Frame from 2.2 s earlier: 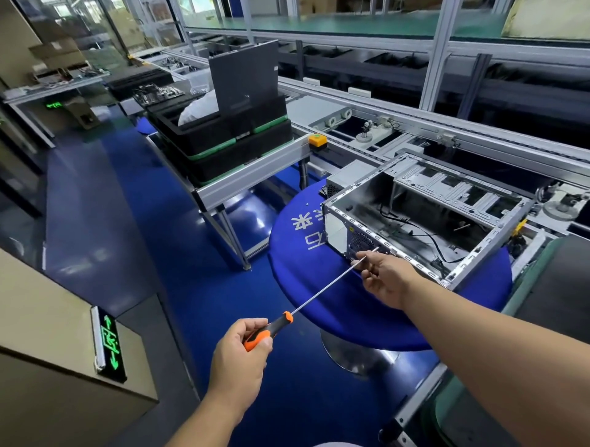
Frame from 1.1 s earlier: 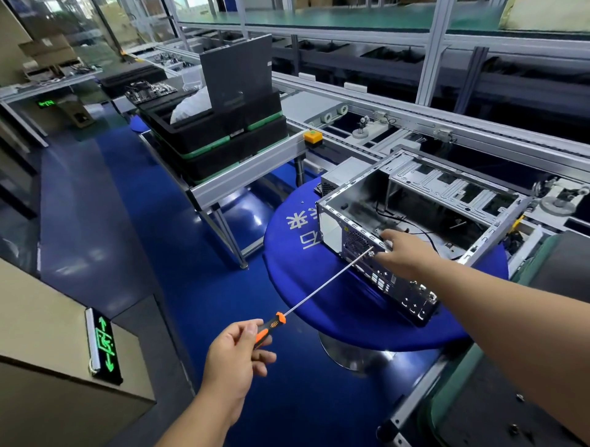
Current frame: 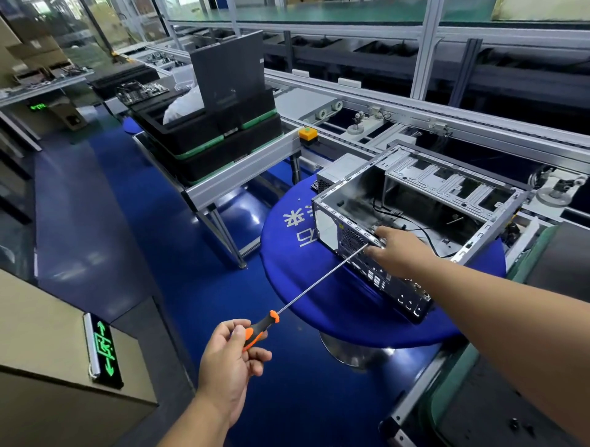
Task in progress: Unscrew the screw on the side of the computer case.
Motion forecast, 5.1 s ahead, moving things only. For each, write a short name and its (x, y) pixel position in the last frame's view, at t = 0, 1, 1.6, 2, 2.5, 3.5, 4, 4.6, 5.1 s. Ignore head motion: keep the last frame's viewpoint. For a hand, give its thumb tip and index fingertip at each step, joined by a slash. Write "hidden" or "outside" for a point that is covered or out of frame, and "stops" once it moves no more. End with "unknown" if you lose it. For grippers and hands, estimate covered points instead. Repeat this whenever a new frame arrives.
left hand: (237, 328)/(249, 328) (230, 317)/(252, 329) (237, 322)/(244, 322) (238, 325)/(257, 336) (237, 324)/(253, 336) (239, 324)/(254, 337) (241, 332)/(250, 338) (244, 336)/(250, 339) (240, 333)/(258, 343)
right hand: (366, 246)/(375, 233) (365, 247)/(376, 236) (364, 247)/(376, 236) (364, 247)/(375, 235) (370, 254)/(377, 242) (370, 252)/(375, 240) (376, 233)/(378, 243) stops

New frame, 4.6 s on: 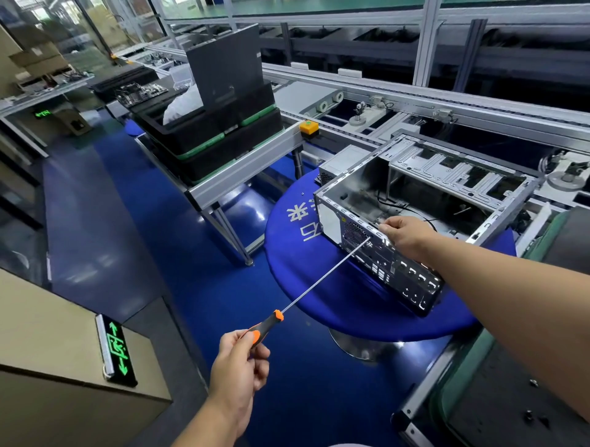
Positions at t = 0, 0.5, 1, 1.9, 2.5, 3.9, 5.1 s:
left hand: (250, 334)/(257, 336) (246, 331)/(264, 340) (244, 327)/(261, 338) (241, 327)/(262, 339) (242, 331)/(259, 341) (244, 338)/(256, 341) (240, 326)/(262, 341)

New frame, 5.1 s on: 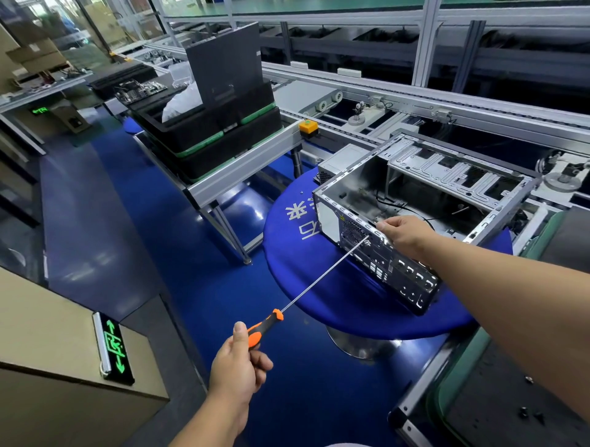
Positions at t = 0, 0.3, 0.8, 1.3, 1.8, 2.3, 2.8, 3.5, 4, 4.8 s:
left hand: (238, 322)/(260, 338) (245, 334)/(257, 336) (237, 321)/(257, 336) (240, 321)/(261, 332) (243, 319)/(257, 336) (241, 316)/(258, 333) (251, 330)/(252, 320) (252, 324)/(250, 328) (248, 318)/(258, 337) (260, 327)/(263, 328)
right hand: (378, 221)/(377, 228) (377, 221)/(377, 230) (377, 221)/(378, 234) (377, 222)/(380, 236) (359, 260)/(356, 264) (359, 243)/(349, 238) (356, 233)/(353, 242) (352, 234)/(356, 243) (352, 232)/(355, 244) (351, 237)/(359, 247)

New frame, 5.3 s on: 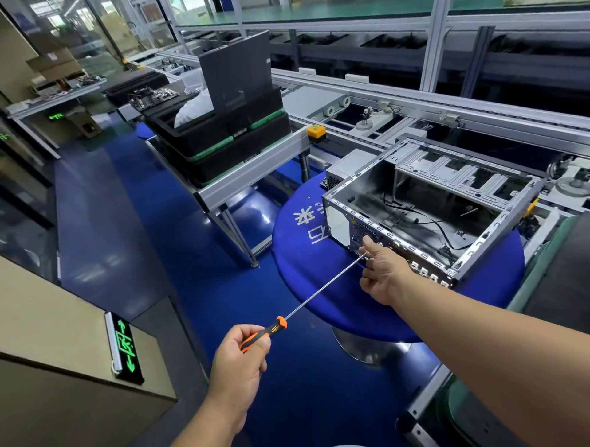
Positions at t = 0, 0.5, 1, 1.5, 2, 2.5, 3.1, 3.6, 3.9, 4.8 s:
orange and black screwdriver: (287, 317) (280, 316) (271, 315) (280, 323) (285, 313) (286, 307) (282, 304) (284, 306) (285, 307) (290, 311)
left hand: (265, 340)/(266, 334) (257, 339)/(259, 335) (248, 340)/(251, 335) (258, 346)/(261, 343) (263, 331)/(268, 327) (264, 332)/(265, 318) (261, 327)/(262, 315) (264, 329)/(265, 316) (266, 331)/(266, 319) (268, 320)/(277, 321)
right hand: (361, 238)/(357, 251) (374, 241)/(372, 238) (368, 256)/(369, 254) (355, 261)/(349, 260) (339, 252)/(336, 253) (341, 250)/(336, 250) (343, 250)/(337, 251) stops

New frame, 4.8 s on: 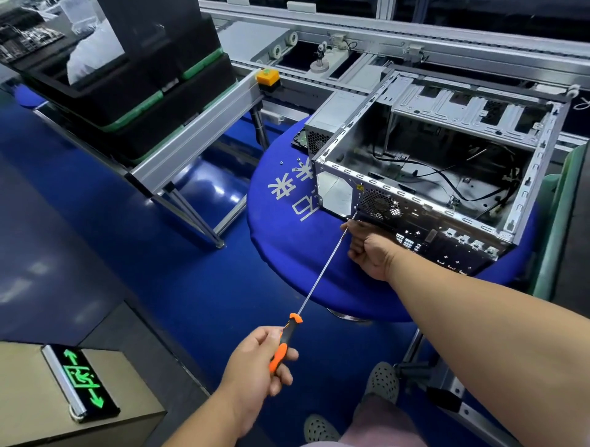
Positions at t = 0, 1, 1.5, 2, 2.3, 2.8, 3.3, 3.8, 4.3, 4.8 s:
orange and black screwdriver: (300, 312) (294, 308) (294, 308) (298, 310) (292, 307) (292, 306) (289, 304) stops
left hand: (276, 333)/(288, 331) (276, 325)/(280, 330) (278, 344)/(273, 337) (271, 335)/(284, 337) (280, 345)/(272, 331) (269, 332)/(276, 332) (270, 338)/(268, 324) (262, 327)/(281, 339) (271, 340)/(273, 334) (259, 329)/(270, 334)

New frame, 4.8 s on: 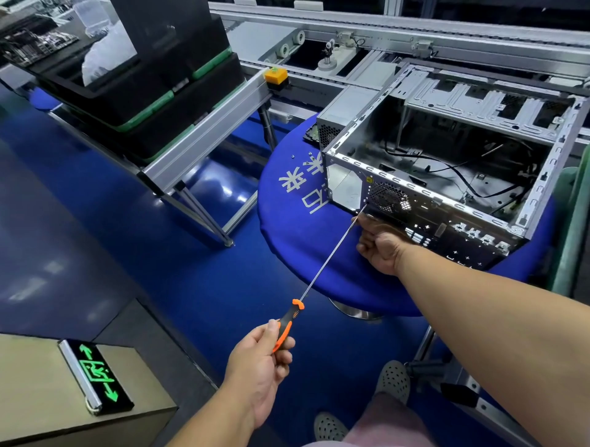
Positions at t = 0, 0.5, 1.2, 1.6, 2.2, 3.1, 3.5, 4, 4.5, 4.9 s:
left hand: (274, 322)/(284, 328) (273, 328)/(279, 323) (264, 319)/(285, 326) (275, 325)/(279, 323) (259, 316)/(294, 343) (264, 316)/(279, 328) (266, 311)/(282, 319) (276, 324)/(264, 313) (268, 320)/(267, 315) (257, 311)/(279, 319)
right hand: (358, 215)/(354, 222) (356, 215)/(354, 221) (356, 215)/(352, 222) (357, 215)/(353, 222) (356, 216)/(352, 222) (349, 217)/(349, 219) (349, 213)/(348, 222) (346, 212)/(347, 219) (343, 208)/(349, 217) (347, 210)/(347, 222)

